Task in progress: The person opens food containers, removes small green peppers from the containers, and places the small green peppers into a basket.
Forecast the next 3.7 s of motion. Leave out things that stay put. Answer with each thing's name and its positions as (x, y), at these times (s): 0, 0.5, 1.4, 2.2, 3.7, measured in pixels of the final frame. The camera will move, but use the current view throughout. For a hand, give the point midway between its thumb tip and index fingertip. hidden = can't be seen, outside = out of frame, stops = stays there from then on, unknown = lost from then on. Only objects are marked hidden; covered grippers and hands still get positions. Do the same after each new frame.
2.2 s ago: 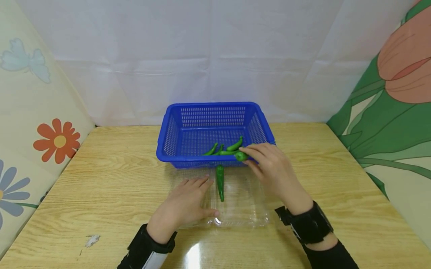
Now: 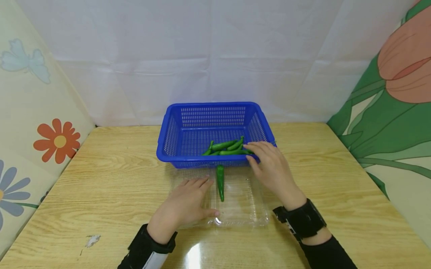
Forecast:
small green pepper: (221, 182) (221, 182) (221, 182) (220, 183) (228, 189)
right hand: (254, 152) (248, 159) (238, 179) (234, 186) (242, 183)

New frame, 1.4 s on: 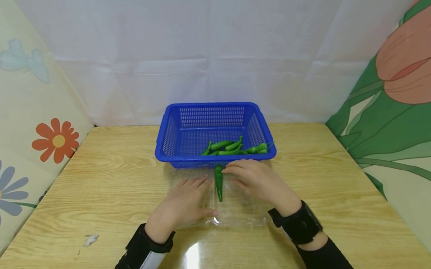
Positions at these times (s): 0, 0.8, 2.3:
small green pepper: (219, 182) (219, 183) (227, 189)

